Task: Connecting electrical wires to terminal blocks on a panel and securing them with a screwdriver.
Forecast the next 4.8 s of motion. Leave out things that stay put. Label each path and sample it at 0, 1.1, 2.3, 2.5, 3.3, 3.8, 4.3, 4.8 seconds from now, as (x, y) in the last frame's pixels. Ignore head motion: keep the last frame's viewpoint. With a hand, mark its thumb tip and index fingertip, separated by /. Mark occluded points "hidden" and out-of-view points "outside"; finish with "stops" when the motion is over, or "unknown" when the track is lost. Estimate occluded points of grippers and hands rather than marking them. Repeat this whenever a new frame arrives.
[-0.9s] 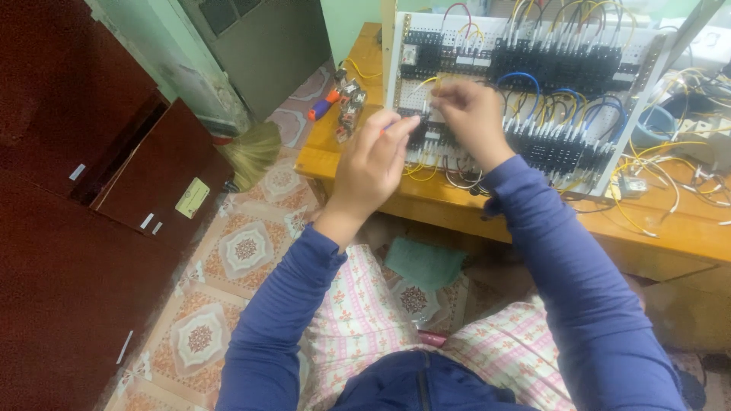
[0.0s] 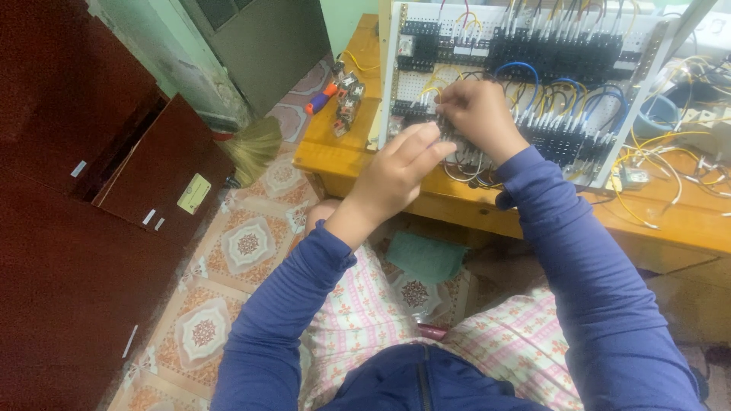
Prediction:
purple and orange screwdriver: hidden (414, 141) (428, 132) (428, 131) (430, 126) (408, 123) (386, 119) (364, 115)
left hand: (414, 154)/(452, 148) (437, 148)/(443, 118) (434, 136)/(431, 105) (413, 155)/(455, 109) (426, 139)/(468, 113) (442, 137)/(441, 94) (428, 126)/(444, 106) (367, 120)/(368, 96)
right hand: (444, 109)/(441, 101) (442, 105)/(438, 102) (440, 105)/(434, 102) (450, 107)/(436, 101) (438, 109)/(437, 93) (434, 109)/(440, 90) (434, 104)/(437, 91) (412, 95)/(398, 89)

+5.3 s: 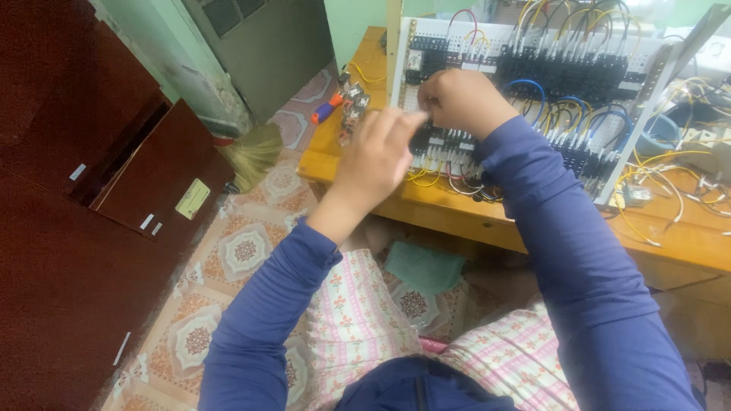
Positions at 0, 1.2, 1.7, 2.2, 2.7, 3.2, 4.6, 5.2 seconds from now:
purple and orange screwdriver: hidden (421, 136) (408, 132) (409, 134) (410, 135) (410, 138) (394, 143) (402, 139)
left hand: (404, 143)/(422, 115) (427, 143)/(425, 116) (419, 133)/(404, 95) (418, 141)/(412, 105) (420, 141)/(414, 105) (416, 143)/(415, 112) (394, 148)/(394, 128) (404, 142)/(405, 122)
right hand: (436, 101)/(429, 111) (425, 104)/(420, 101) (426, 103)/(419, 102) (426, 100)/(420, 100) (422, 108)/(421, 105) (425, 105)/(425, 101) (431, 103)/(430, 108) (426, 108)/(422, 114)

